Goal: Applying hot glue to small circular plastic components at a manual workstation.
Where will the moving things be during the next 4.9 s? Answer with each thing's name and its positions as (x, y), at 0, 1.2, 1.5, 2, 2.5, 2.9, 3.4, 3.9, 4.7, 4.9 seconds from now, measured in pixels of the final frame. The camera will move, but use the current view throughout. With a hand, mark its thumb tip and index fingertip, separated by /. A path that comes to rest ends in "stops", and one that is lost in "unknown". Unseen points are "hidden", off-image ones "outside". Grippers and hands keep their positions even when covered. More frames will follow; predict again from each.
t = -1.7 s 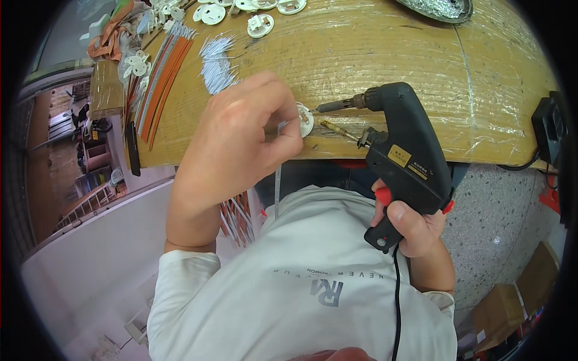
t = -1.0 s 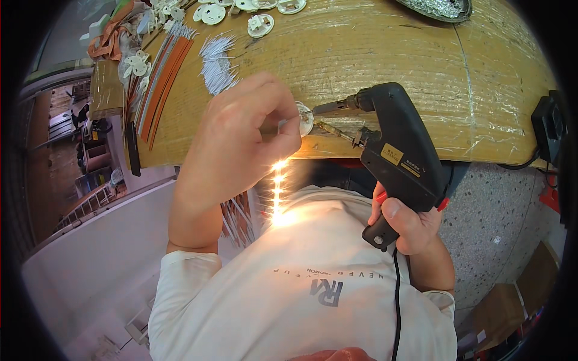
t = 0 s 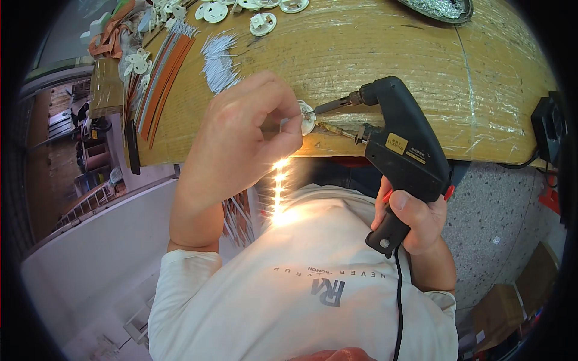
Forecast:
black soldering gun with red trigger: (408, 149) (419, 148) (420, 148) (468, 143) (510, 41) (513, 62) (511, 59) (303, 233) (426, 109) hidden
white disc with attached LED strip: (304, 118) (304, 118) (305, 118) (295, 120) (300, 119) (234, 129) (189, 140) (220, 207) (198, 201) (185, 184)
left hand: (296, 122)/(291, 116) (294, 120)/(291, 118) (295, 121)/(291, 116) (297, 133)/(286, 119) (292, 143)/(280, 143) (229, 150)/(231, 139) (209, 157)/(193, 122) (204, 207)/(231, 183) (186, 210)/(192, 187) (179, 186)/(183, 178)
right hand: (398, 196)/(384, 168) (408, 197)/(391, 160) (408, 198)/(392, 159) (448, 194)/(431, 141) (498, 51)/(488, 41) (512, 86)/(480, 60) (508, 79)/(480, 59) (279, 272)/(266, 187) (404, 178)/(358, 107) unknown

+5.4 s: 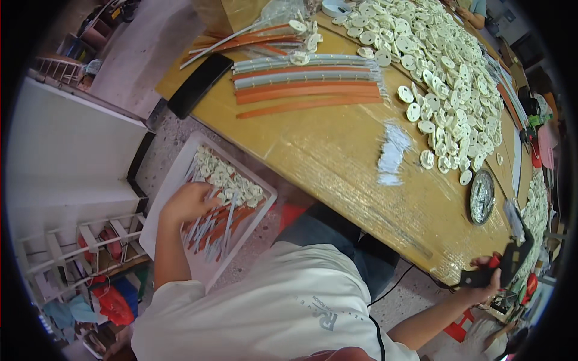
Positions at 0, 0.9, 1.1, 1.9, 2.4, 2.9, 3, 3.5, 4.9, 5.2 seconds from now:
black soldering gun with red trigger: (508, 262) (479, 243) (479, 240) (474, 235) (473, 235) (472, 234) (472, 232) (480, 229) (477, 248) (474, 247)
bunch of orange and grey strips with white discs: (257, 39) (257, 39) (257, 39) (261, 38) (253, 29) (271, 16) (264, 12) (163, 174) hidden hidden
left hand: (218, 204)/(212, 198) (447, 331)/(452, 318) (362, 76)/(371, 59) (261, 50)/(259, 33) (259, 32)/(261, 21) (280, 23)/(274, 15) (278, 19)/(270, 12) (155, 186)/(145, 186) (356, 123)/(353, 109) (413, 115)/(410, 100)
right hand: (500, 272)/(499, 252) (471, 252)/(464, 233) (470, 251)/(464, 232) (466, 247)/(460, 229) (466, 245)/(460, 228) (465, 244)/(459, 229) (465, 243)/(459, 227) (473, 243)/(463, 226) (468, 258)/(462, 240) (466, 258)/(459, 239)

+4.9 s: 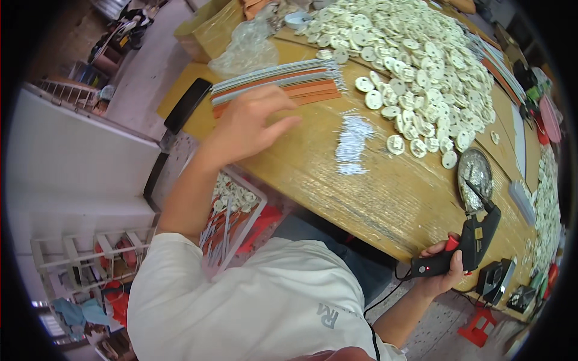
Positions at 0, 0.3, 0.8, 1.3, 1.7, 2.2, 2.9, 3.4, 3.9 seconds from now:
black soldering gun with red trigger: (474, 239) (470, 239) (470, 241) (473, 240) (472, 240) (471, 239) (472, 240) (454, 249) (413, 254)
white round plastic disc: (374, 100) (373, 98) (384, 181) (371, 200) stops
left hand: (298, 120)/(295, 108) (368, 103)/(363, 89) (366, 180)/(374, 173) (362, 210)/(372, 190) (365, 217)/(375, 195) (363, 187)/(370, 176) (364, 153)/(368, 150) (352, 196)/(359, 194) (355, 201)/(358, 199)
right hand: (463, 252)/(455, 232) (458, 252)/(451, 231) (459, 256)/(452, 232) (458, 259)/(450, 232) (458, 258)/(450, 232) (457, 257)/(450, 231) (458, 258)/(451, 231) (431, 268)/(442, 238) (397, 271)/(402, 256)

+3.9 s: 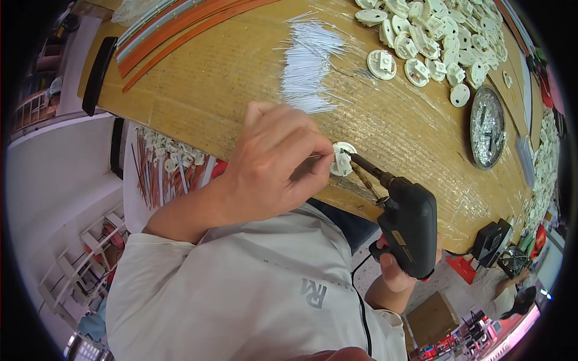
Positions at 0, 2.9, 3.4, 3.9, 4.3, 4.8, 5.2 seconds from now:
black soldering gun with red trigger: (408, 226) (417, 225) (409, 225) (419, 226) (427, 226) (446, 208) (440, 202)
right hand: (387, 251)/(393, 224) (395, 248)/(395, 227) (388, 250)/(395, 221) (383, 257)/(422, 204) (402, 254)/(404, 220) (407, 246)/(393, 191) (403, 242)/(383, 185)

